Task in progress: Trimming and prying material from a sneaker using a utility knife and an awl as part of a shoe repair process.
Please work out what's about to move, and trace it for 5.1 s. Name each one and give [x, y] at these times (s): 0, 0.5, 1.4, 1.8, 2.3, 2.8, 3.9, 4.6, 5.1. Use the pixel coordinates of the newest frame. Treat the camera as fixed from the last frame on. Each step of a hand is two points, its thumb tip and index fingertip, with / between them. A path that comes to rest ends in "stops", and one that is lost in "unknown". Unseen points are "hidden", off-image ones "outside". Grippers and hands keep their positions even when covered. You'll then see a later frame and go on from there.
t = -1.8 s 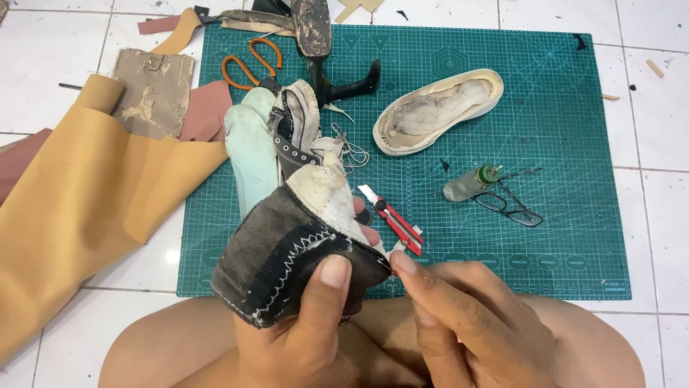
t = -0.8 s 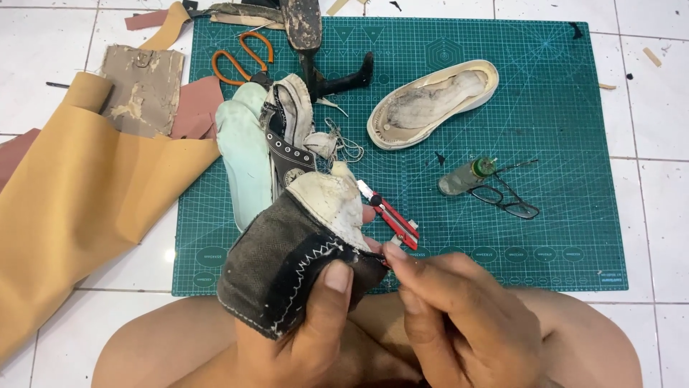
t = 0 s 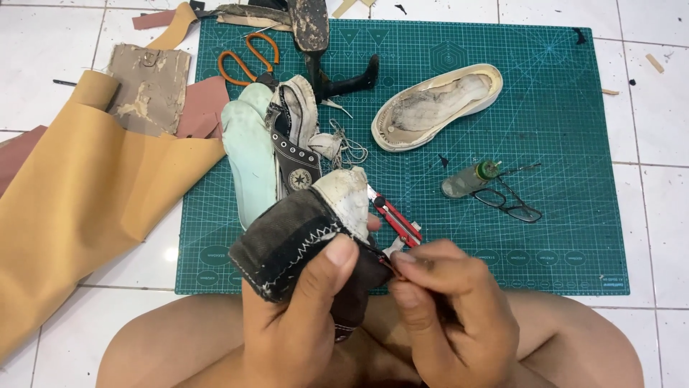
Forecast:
black canvas sneaker upper with white lining: [307, 239] [327, 233] [359, 243] [341, 238] [305, 240] [306, 243] [311, 237] [318, 233] [326, 235]
orange-handled awl (seam ripper): [402, 278] [406, 261] [445, 271] [438, 252] [414, 253] [388, 254] [398, 271] [395, 274] [403, 272]
left hand: [342, 243]/[343, 200] [358, 241]/[353, 201] [407, 268]/[415, 231] [382, 253]/[388, 215] [348, 252]/[336, 199] [356, 254]/[355, 212] [349, 257]/[340, 213] [345, 249]/[363, 236] [359, 254]/[371, 226]
right hand: [403, 285]/[402, 269] [409, 278]/[408, 261] [421, 264]/[421, 251] [408, 248]/[406, 250] [431, 292]/[400, 267] [421, 277]/[397, 255] [412, 285]/[409, 268] [406, 284]/[399, 273] [409, 283]/[406, 264]

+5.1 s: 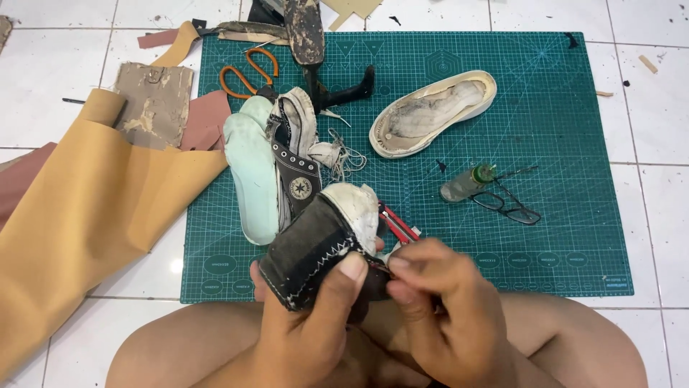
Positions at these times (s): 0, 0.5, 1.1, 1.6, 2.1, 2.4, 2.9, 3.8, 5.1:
black canvas sneaker upper with white lining: [321, 242] [325, 239] [349, 252] [340, 250] [321, 252] [288, 252] [297, 248] [303, 251] [304, 239]
orange-handled awl (seam ripper): [396, 277] [392, 267] [481, 270] [428, 272] [441, 247] [388, 281] [382, 265] [375, 264] [380, 269]
left hand: [352, 260]/[364, 232] [357, 263]/[349, 229] [369, 268]/[386, 230] [386, 275]/[379, 227] [352, 256]/[350, 208] [324, 256]/[322, 202] [348, 264]/[335, 204] [348, 266]/[343, 211] [338, 249]/[344, 231]
right hand: [402, 287]/[399, 269] [403, 279]/[397, 267] [440, 268]/[446, 252] [405, 266]/[406, 255] [444, 267]/[423, 231] [420, 291]/[402, 259] [406, 290]/[386, 259] [408, 312]/[386, 269] [393, 285]/[385, 267]

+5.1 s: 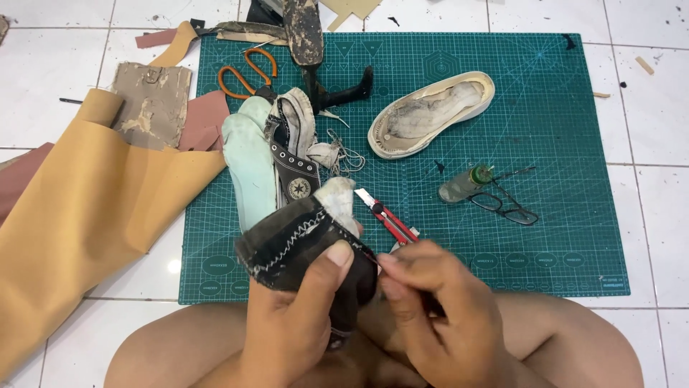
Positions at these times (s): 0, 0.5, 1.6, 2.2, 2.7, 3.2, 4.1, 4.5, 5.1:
black canvas sneaker upper with white lining: [305, 239] [305, 240] [306, 246] [303, 248] [336, 262] [332, 262] [332, 259] [320, 252] [330, 258]
orange-handled awl (seam ripper): [381, 269] [385, 269] [377, 265] [376, 264] [455, 262] [441, 264] [446, 274] [462, 304] [437, 292]
left hand: [339, 249]/[344, 231] [342, 251]/[335, 220] [341, 261]/[349, 221] [341, 265]/[347, 229] [373, 290]/[366, 247] [373, 293]/[354, 250] [376, 283]/[380, 230] [365, 279]/[370, 234] [376, 280]/[361, 233]
right hand: [394, 285]/[386, 267] [394, 280]/[389, 270] [404, 292]/[384, 260] [398, 292]/[384, 263] [443, 282]/[436, 254] [414, 268]/[410, 275] [406, 271]/[405, 264] [415, 290]/[419, 270] [424, 271]/[422, 258]

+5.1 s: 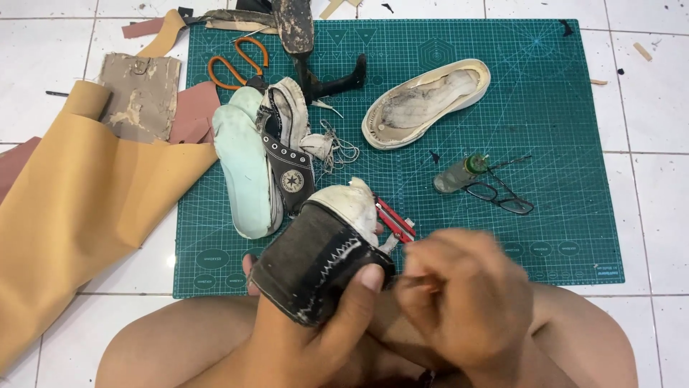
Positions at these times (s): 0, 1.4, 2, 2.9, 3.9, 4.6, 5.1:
black canvas sneaker upper with white lining: [321, 253] [279, 256] [294, 253] [332, 255] [291, 253] [297, 260] [297, 253]
orange-handled awl (seam ripper): [431, 287] [372, 265] [371, 264] [418, 279] [369, 263] [377, 275] [383, 284]
left hand: [368, 275]/[353, 227] [322, 262]/[331, 211] [337, 266]/[335, 218] [380, 277]/[385, 236] [334, 260]/[339, 217] [339, 295]/[344, 269] [366, 281]/[351, 239]
right hand: [417, 265]/[416, 252] [397, 291]/[389, 263] [386, 286]/[371, 262] [399, 272]/[402, 258] [405, 290]/[376, 260] [401, 296]/[380, 260] [394, 287]/[378, 265]

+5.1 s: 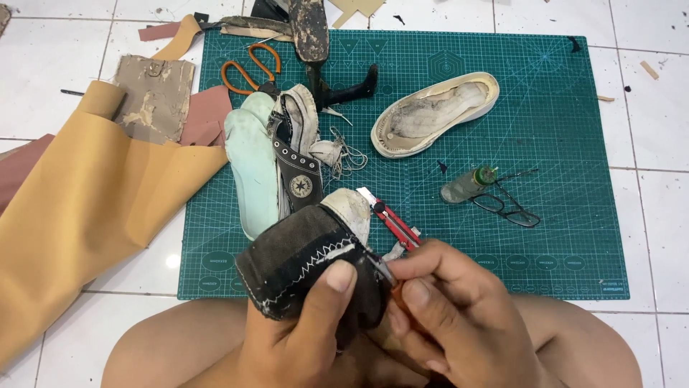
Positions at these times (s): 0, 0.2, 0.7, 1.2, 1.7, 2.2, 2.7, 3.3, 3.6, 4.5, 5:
black canvas sneaker upper with white lining: [312, 257] [305, 259] [316, 261] [321, 263] [336, 247] [347, 260] [343, 246] [325, 241] [320, 242] [341, 244] [347, 241]
orange-handled awl (seam ripper): [396, 290] [385, 276] [394, 291] [397, 285] [412, 265] [459, 285] [423, 253] [457, 268] [444, 281] [465, 263] [471, 272]
left hand: [380, 287]/[366, 245] [347, 290]/[324, 256] [354, 278]/[330, 254] [361, 296]/[335, 272] [392, 281]/[399, 248] [378, 294]/[376, 254] [392, 257]/[403, 235] [351, 257]/[370, 227] [363, 266]/[367, 214] [371, 254]/[373, 238] [380, 267]/[385, 236]
right hand: [407, 294]/[392, 271] [401, 298]/[387, 271] [405, 296]/[396, 287] [411, 294]/[399, 280] [463, 253]/[461, 251] [417, 285]/[418, 264] [407, 257]/[413, 251] [468, 277]/[455, 253] [412, 283]/[415, 259] [420, 260]/[430, 233] [411, 271]/[440, 241]

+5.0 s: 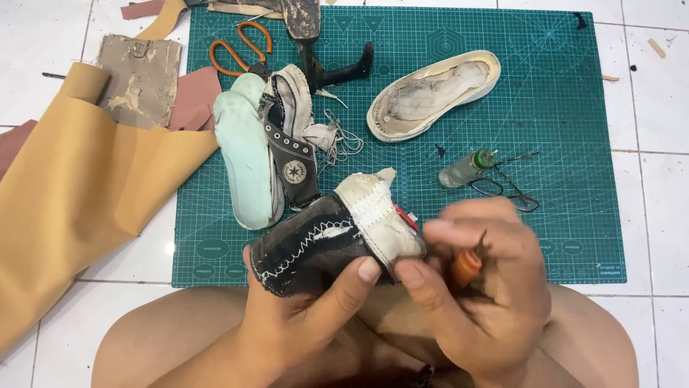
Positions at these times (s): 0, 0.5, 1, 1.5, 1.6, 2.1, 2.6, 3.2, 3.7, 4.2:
black canvas sneaker upper with white lining: [336, 235] [333, 236] [328, 230] [300, 231] [297, 231] [296, 237] [302, 239] [302, 229] [308, 236] [308, 235]
orange-handled awl (seam ripper): [466, 266] [439, 288] [453, 243] [423, 250] [417, 252] [387, 259] [385, 250] [385, 249] [403, 287] [393, 254]
left hand: [371, 262]/[376, 229] [377, 259]/[389, 234] [377, 265]/[391, 229] [348, 247]/[363, 237] [343, 246]/[358, 235] [349, 252]/[352, 228] [361, 270]/[356, 247] [348, 244]/[344, 199] [352, 250]/[339, 265] [354, 254]/[355, 233]
right hand: [403, 266]/[434, 234] [399, 268]/[403, 250] [413, 249]/[408, 257] [425, 283]/[411, 252] [416, 281]/[396, 252] [406, 275]/[389, 247] [406, 273]/[387, 240] [399, 271]/[391, 241] [408, 269]/[399, 269] [410, 274]/[405, 256]

